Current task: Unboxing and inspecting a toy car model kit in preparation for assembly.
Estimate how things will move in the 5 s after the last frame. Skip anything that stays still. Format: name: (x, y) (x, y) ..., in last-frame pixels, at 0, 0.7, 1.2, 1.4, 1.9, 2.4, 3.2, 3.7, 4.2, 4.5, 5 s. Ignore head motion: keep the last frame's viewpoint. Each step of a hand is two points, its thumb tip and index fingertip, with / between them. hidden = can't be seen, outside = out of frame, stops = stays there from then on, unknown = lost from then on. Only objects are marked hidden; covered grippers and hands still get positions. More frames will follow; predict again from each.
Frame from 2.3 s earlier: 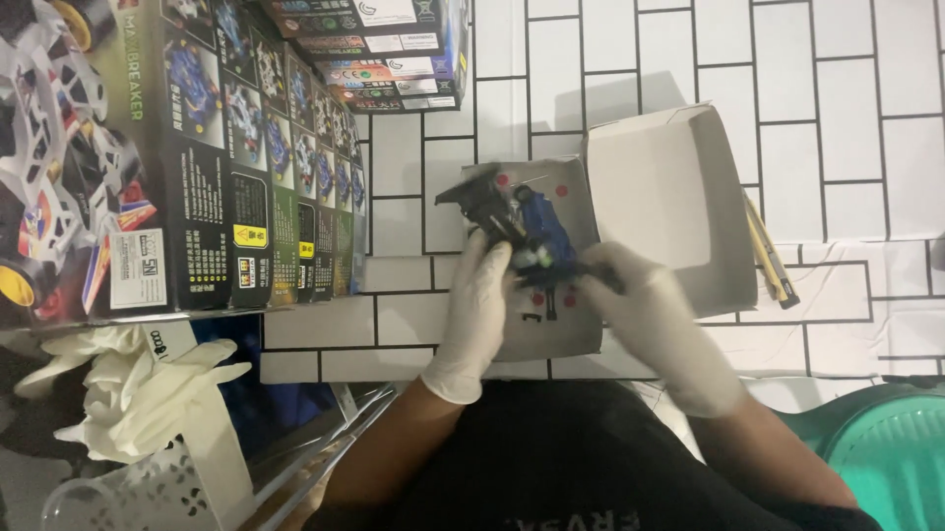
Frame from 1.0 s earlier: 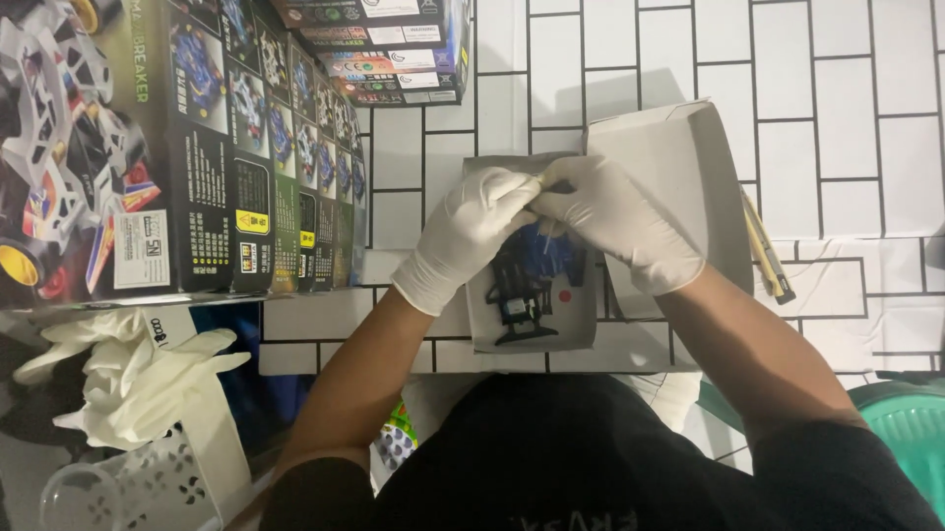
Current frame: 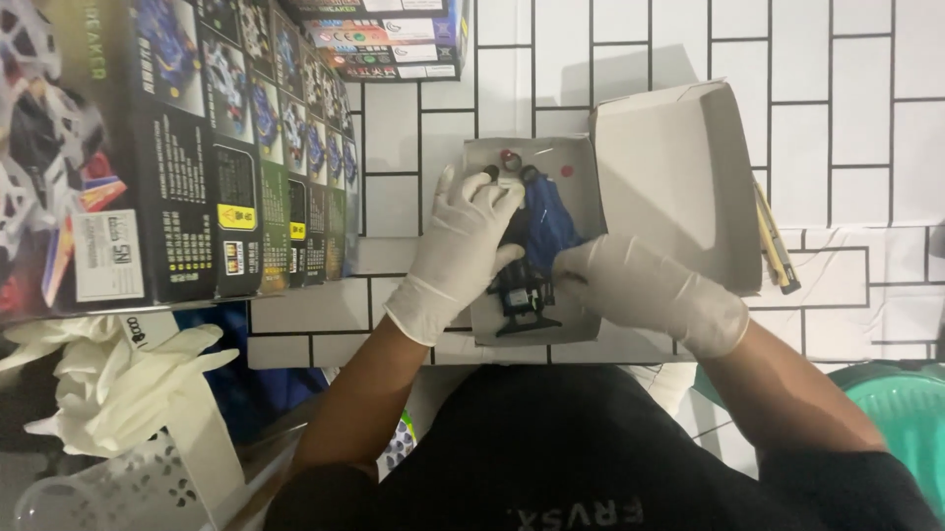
toy axle with black wheels: hidden hidden hidden (583, 260) (557, 214) (564, 187) (513, 179) (532, 190) (533, 191) (526, 176) (510, 199)
left hand: (520, 250)/(519, 192) (517, 237)/(521, 194) (512, 240)/(517, 197) (510, 249)/(508, 202) (566, 249)/(555, 175) (569, 229)/(549, 142) (518, 206)/(507, 165) (536, 201)/(548, 166) (542, 193)/(546, 164) (529, 196)/(530, 157) (509, 228)/(488, 221)
right hand: (562, 277)/(553, 269) (556, 300)/(555, 292) (545, 295)/(557, 299) (557, 275)/(556, 250) (552, 223)/(539, 192) (541, 192)/(552, 215) (542, 179)/(532, 158) (514, 208)/(520, 184) (532, 193)/(533, 178) (534, 182)/(528, 167) (548, 197)/(546, 180)

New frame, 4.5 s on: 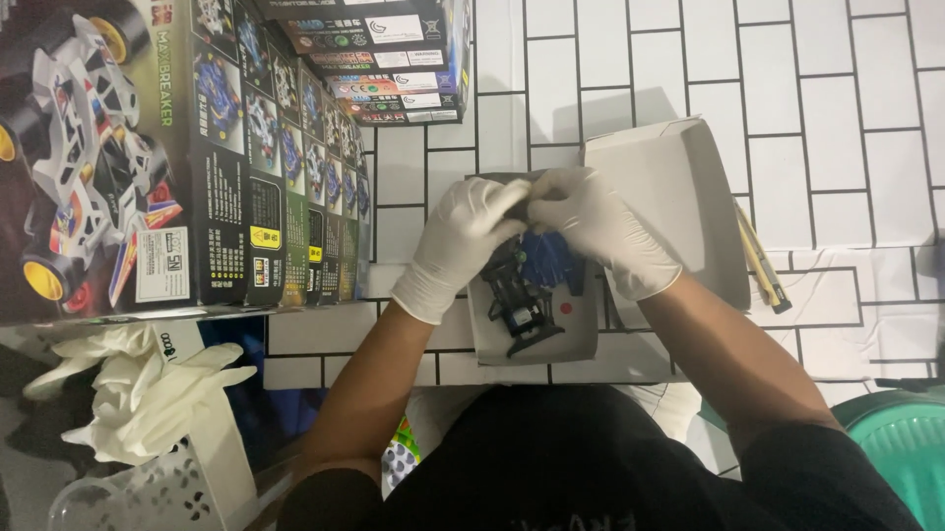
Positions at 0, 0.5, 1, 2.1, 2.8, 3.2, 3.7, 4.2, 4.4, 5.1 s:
yellow utility knife: (760, 258) (760, 258) (760, 258) (760, 258) (760, 258) (760, 258) (760, 258) (760, 258) (760, 258) (765, 227)
small silver electric motor: (521, 316) (521, 316) (535, 299) (547, 303) (544, 310) (549, 309) (576, 308) (577, 305) (547, 280) (511, 274)
toy axle with black wheels: (524, 208) (510, 229) (510, 229) (510, 229) (510, 229) (510, 229) (510, 229) (510, 229) (510, 229) hidden
left hand: (526, 225)/(525, 189) (509, 254)/(489, 248) (506, 229)/(488, 239) (466, 288)/(472, 305) (464, 296)/(467, 316) (464, 295)/(467, 315) (492, 308)/(454, 282) (598, 335)/(587, 270) (551, 288)/(574, 283) (503, 261)/(540, 255)
right hand: (527, 210)/(523, 198) (540, 223)/(540, 209) (546, 288)/(544, 253) (537, 320)/(550, 286) (538, 331)/(542, 289) (542, 326)/(548, 293) (566, 319)/(571, 295) (594, 326)/(602, 282) (781, 230)/(761, 235) (758, 257)/(765, 233)

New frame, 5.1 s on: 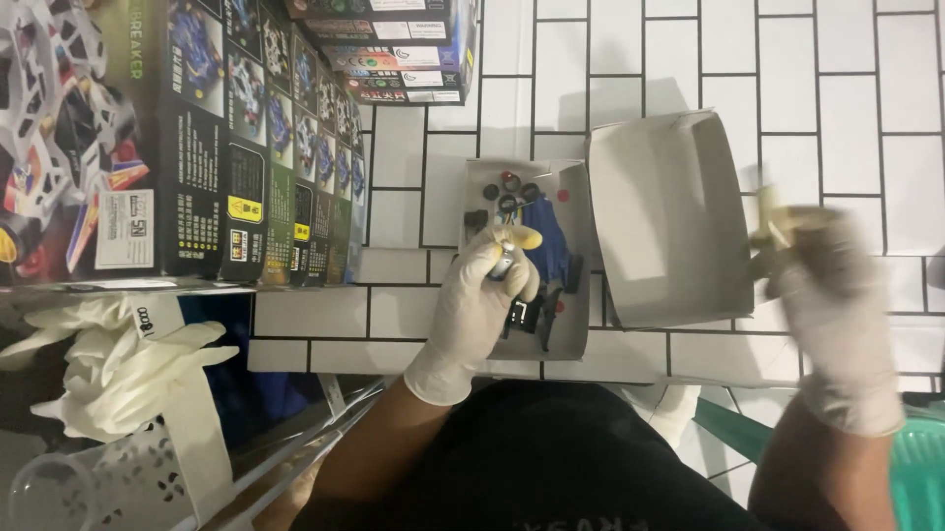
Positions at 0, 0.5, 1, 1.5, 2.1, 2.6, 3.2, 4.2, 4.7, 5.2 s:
black toy car chassis: (511, 310) (511, 310) (511, 310) (511, 310) (511, 310) (511, 310) (511, 310) (511, 310) (499, 303) (522, 289)
yellow utility knife: (772, 224) (562, 287) (566, 289) (570, 284) (564, 283) (563, 278) (564, 289) (792, 233) (782, 238) (789, 263)
small silver electric motor: (503, 261) (507, 272) (512, 276) (518, 280) (514, 274) (516, 270) (521, 276) (500, 210) (499, 225) hidden
left hand: (495, 247)/(534, 242) (491, 252)/(533, 254) (528, 283)/(545, 251) (542, 281)/(553, 275) (533, 267)/(538, 267) (533, 258)/(539, 258) (540, 270)/(547, 268) (507, 215)/(497, 189) (454, 286)/(445, 293) (490, 227)/(501, 236)
right hand: (762, 256)/(771, 230) (573, 299)/(553, 285) (568, 295)/(546, 280) (569, 292)/(549, 278) (561, 294)/(551, 275) (565, 286)/(563, 270) (554, 304)/(551, 306) (787, 254)/(792, 245) (787, 247)/(789, 234) (577, 332)/(574, 250)

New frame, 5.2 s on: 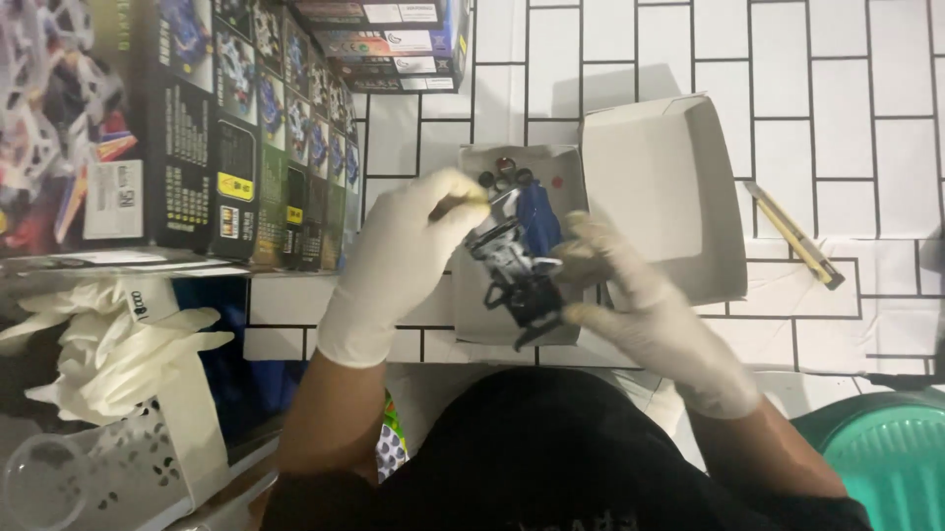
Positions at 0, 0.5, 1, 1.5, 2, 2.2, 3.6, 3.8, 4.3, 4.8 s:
black toy car chassis: (512, 268) (509, 240) (495, 216) (502, 230) (480, 220) (408, 216) (490, 231) (485, 232) (485, 232) (466, 228)
left hand: (480, 207)/(492, 217) (484, 249)/(496, 218) (467, 202)/(507, 181) (487, 255)/(477, 216) (449, 225)/(475, 196) (378, 195)/(421, 189) (466, 253)/(475, 213) (470, 254)/(472, 213) (474, 252)/(467, 212) (442, 224)/(472, 185)
right hand: (569, 313)/(565, 231) (511, 294)/(545, 231) (508, 298)/(514, 237) (507, 293)/(500, 257) (526, 264)/(516, 264) (529, 262)/(515, 250) (495, 271)/(475, 244) (490, 271)/(476, 255) (483, 271)/(477, 262) (492, 272)/(493, 270)

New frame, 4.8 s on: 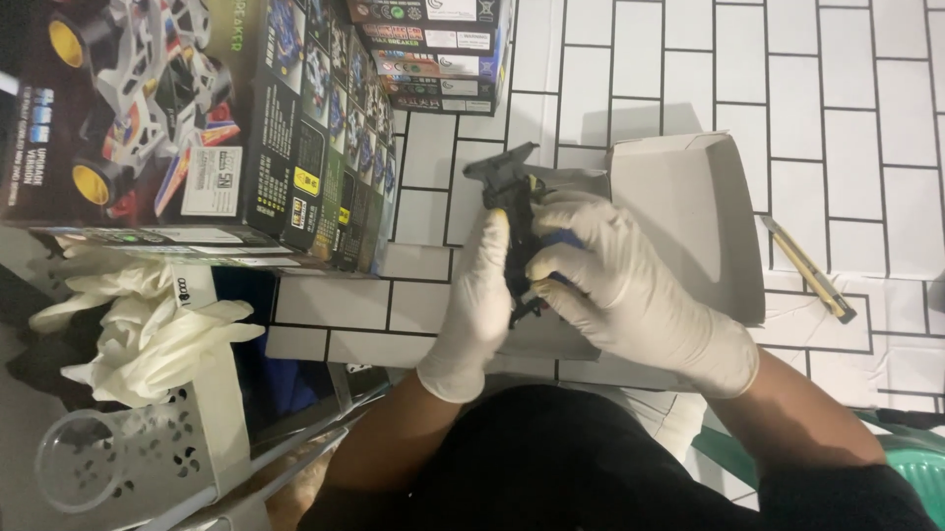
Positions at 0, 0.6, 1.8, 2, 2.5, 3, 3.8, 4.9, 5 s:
black toy car chassis: (517, 233) (530, 266) hidden hidden (513, 268) hidden hidden hidden hidden
printed cardboard box lid: (687, 232) (687, 232) (596, 230) (605, 242) (592, 226) (578, 222) (616, 203) stops
gray cardboard box tray: (549, 264) (549, 264) (549, 264) (549, 264) (549, 264) (575, 241) (611, 215) stops
left hand: (497, 227)/(522, 194) (519, 249)/(504, 222) (590, 258)/(540, 186) (568, 258)/(543, 199) (521, 357)/(493, 271) (537, 327)/(517, 271) (546, 295)/(565, 236) (565, 301)/(572, 248) (568, 303)/(572, 249)
right hand: (542, 274)/(546, 271) (630, 266)/(631, 258) (642, 291)/(684, 236) (658, 285)/(672, 237) (670, 268)/(648, 228) (654, 283)/(626, 231) (683, 261)/(690, 228) (661, 312)/(687, 270) (660, 303)/(688, 270)

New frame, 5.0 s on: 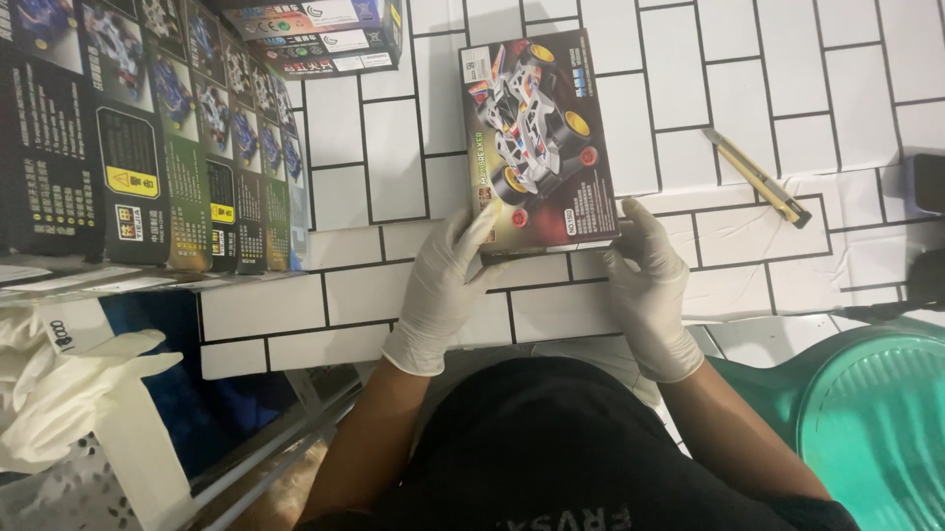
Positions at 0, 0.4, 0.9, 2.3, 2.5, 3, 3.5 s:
printed cardboard box lid: (537, 143) (533, 136) (533, 139) (385, 171) (343, 160) (346, 156) (371, 162)
gray cardboard box tray: (539, 158) (539, 158) (534, 150) (387, 178) (344, 167) (346, 163) (371, 167)
left hand: (507, 264)/(496, 205) (512, 262)/(488, 207) (519, 263)/(493, 200) (381, 273)/(357, 222) (394, 267)/(392, 229) (395, 260)/(396, 227) (561, 246)/(556, 212)
right hand: (604, 245)/(627, 204) (594, 225)/(609, 225) (588, 260)/(604, 189) (461, 263)/(442, 194) (432, 259)/(405, 190) (424, 258)/(397, 196) (918, 42)/(912, 65)

